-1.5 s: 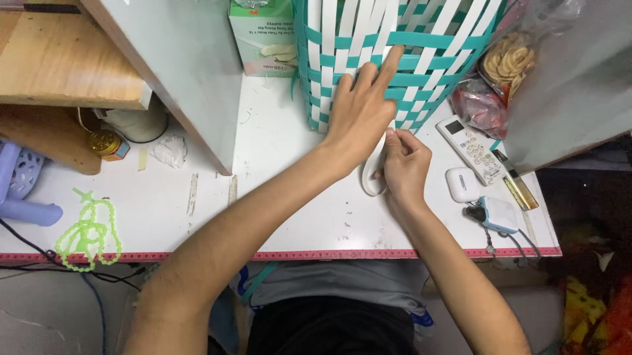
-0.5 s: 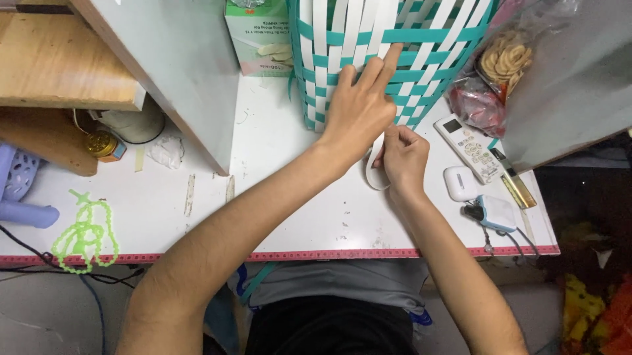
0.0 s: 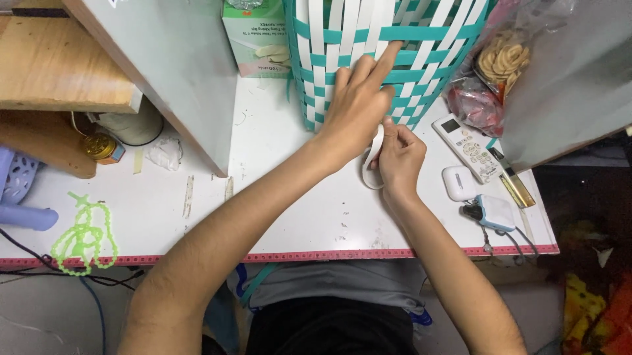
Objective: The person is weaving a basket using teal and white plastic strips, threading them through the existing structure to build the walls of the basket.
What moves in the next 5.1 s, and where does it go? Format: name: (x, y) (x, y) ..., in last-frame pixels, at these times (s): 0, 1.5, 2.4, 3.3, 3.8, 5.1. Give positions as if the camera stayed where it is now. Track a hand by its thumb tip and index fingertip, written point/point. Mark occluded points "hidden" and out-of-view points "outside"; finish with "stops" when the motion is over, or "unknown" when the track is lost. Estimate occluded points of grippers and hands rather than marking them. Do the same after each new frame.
teal and white woven basket: (387, 54) hidden (409, 63) (405, 58) stops
white plastic strip: (368, 173) hidden (395, 169) (377, 184) (392, 192) (400, 197)
right hand: (388, 117)/(384, 147) (465, 143)/(446, 100) (392, 172)/(393, 185) (386, 141)/(391, 161) (395, 141)/(411, 158) (396, 141)/(417, 158)

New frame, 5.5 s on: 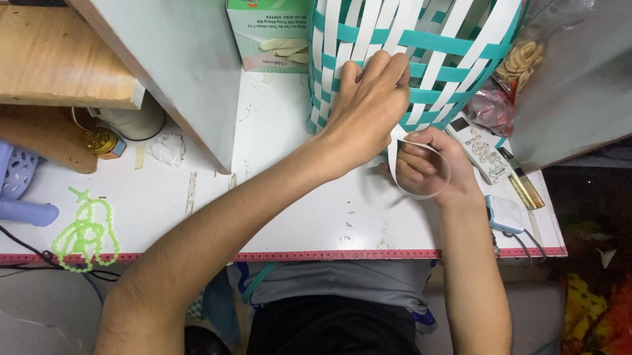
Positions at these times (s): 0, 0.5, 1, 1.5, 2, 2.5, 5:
teal and white woven basket: (413, 55) (412, 53) (412, 58) (406, 56) (403, 58) (399, 53) (399, 123)
white plastic strip: (415, 195) (377, 196) (380, 189) (372, 177) (375, 176) hidden hidden
left hand: (362, 122)/(386, 115) (394, 108)/(392, 108) (401, 92)/(394, 113) (384, 127)/(385, 126) (381, 125)/(393, 109) (391, 117)/(397, 109) unknown
right hand: (412, 140)/(431, 156) (385, 148)/(388, 180) (391, 135)/(405, 157) (398, 120)/(385, 133) (398, 120)/(390, 118) (392, 126)/(388, 123) (439, 108)/(438, 103)

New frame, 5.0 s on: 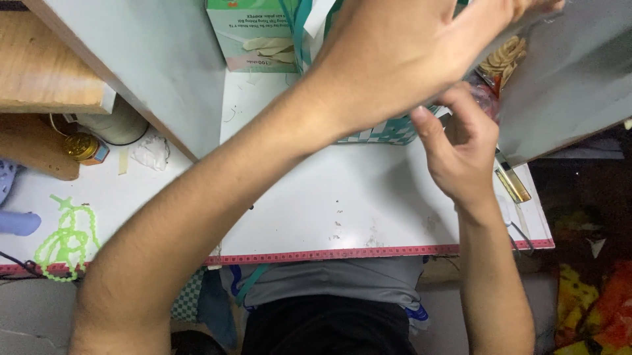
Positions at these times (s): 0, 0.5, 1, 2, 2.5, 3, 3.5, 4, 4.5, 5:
teal and white woven basket: (380, 123) (401, 60) (394, 63) (409, 62) (407, 61) (411, 62) (415, 61) (411, 58) stops
white plastic strip: hidden (500, 80) (487, 68) (399, 150) (383, 159) (405, 144) (408, 144) (502, 129) (493, 37) (398, 154)
right hand: (419, 107)/(419, 102) (470, 90)/(454, 101) (456, 79)/(450, 85) (406, 148)/(399, 162) (401, 126)/(404, 118) (417, 121)/(410, 120) (428, 128)/(394, 136) (478, 134)/(474, 143) (479, 49)/(480, 50) (419, 135)/(420, 166)

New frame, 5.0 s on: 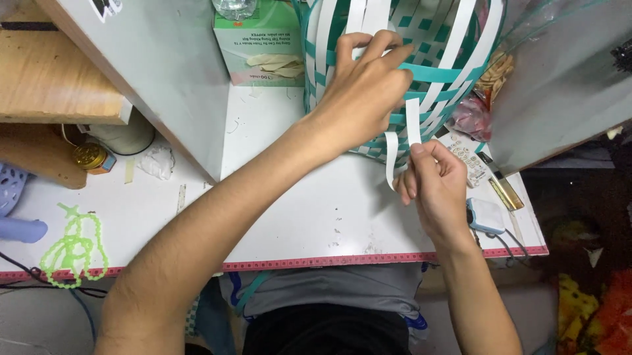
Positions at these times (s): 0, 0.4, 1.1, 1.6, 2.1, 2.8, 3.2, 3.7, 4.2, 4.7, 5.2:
teal and white woven basket: (407, 71) (409, 71) (406, 65) (417, 83) (396, 114) (400, 78) (397, 76) (397, 77) (396, 76) (392, 76) (397, 78)
white plastic strip: (393, 163) (386, 158) (383, 153) (410, 118) (429, 99) (468, 59) (468, 60) (473, 64) (463, 58) (470, 59) (479, 59)
left hand: (379, 102)/(387, 96) (403, 96)/(387, 107) (414, 92)/(403, 96) unknown
right hand: (413, 144)/(415, 174) (403, 131)/(398, 137) (403, 125)/(398, 137) (437, 122)/(429, 128) (412, 94)/(429, 72) (422, 81)/(431, 83) (434, 77)/(438, 82) (444, 73)/(448, 73) (437, 67)/(443, 65) (446, 63)/(453, 64) (453, 66)/(460, 75)

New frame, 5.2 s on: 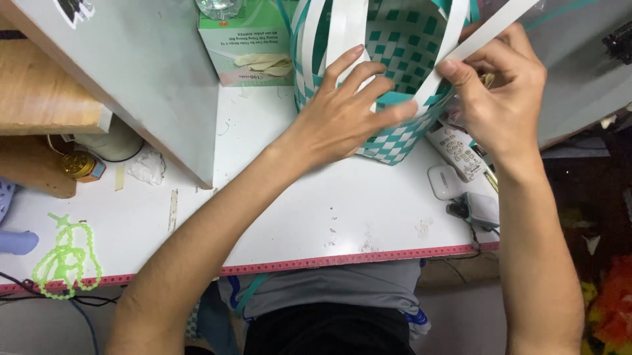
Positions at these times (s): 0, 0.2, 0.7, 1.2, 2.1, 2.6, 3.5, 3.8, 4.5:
teal and white woven basket: (385, 71) (382, 69) (380, 70) (383, 70) (367, 56) (368, 60) (336, 81) (340, 77) (358, 68)
white plastic strip: (464, 49) (457, 48) (445, 45) (389, 47) stops
left hand: (376, 109)/(407, 107) (379, 99)/(391, 91) (364, 93)/(394, 93) (331, 102)/(295, 41) (316, 112)/(272, 74) (318, 109)/(271, 76) (289, 141)/(247, 102) (297, 129)/(257, 93) (326, 129)/(257, 70)
right hand: (441, 57)/(449, 66) (439, 50)/(451, 55) (432, 50)/(452, 43) (446, 105)/(468, 94) (385, 122)/(432, 87) (375, 127)/(431, 87) (361, 167)/(417, 104) (365, 156)/(415, 96) (371, 143)/(411, 115)

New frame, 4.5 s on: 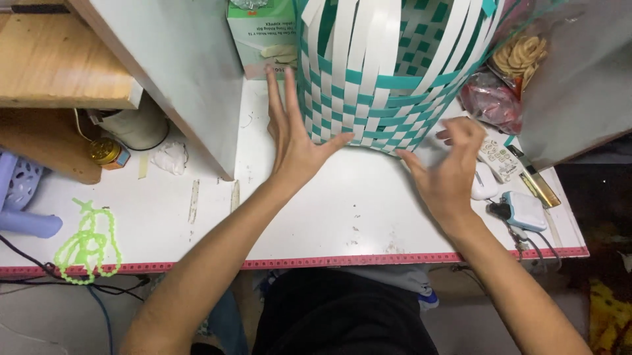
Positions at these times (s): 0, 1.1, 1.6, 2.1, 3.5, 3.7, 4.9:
teal and white woven basket: (390, 71) (393, 58) (396, 56) (401, 59) (403, 61) (402, 60) (386, 63)
white plastic strip: (444, 49) (372, 129) (378, 138) (378, 138) (384, 140) (382, 138) (391, 51)
left hand: (353, 133)/(288, 71) (359, 116)/(313, 60) (362, 119)/(317, 60) (360, 120)/(320, 64) (359, 126)/(321, 69) (354, 125)/(315, 68) (342, 121)/(292, 64)
right hand: (398, 149)/(444, 121) (369, 146)/(374, 131) (387, 140)/(380, 146) (393, 136)/(389, 144) (399, 123)/(402, 147) (377, 146)/(389, 150) (394, 119)/(462, 68)

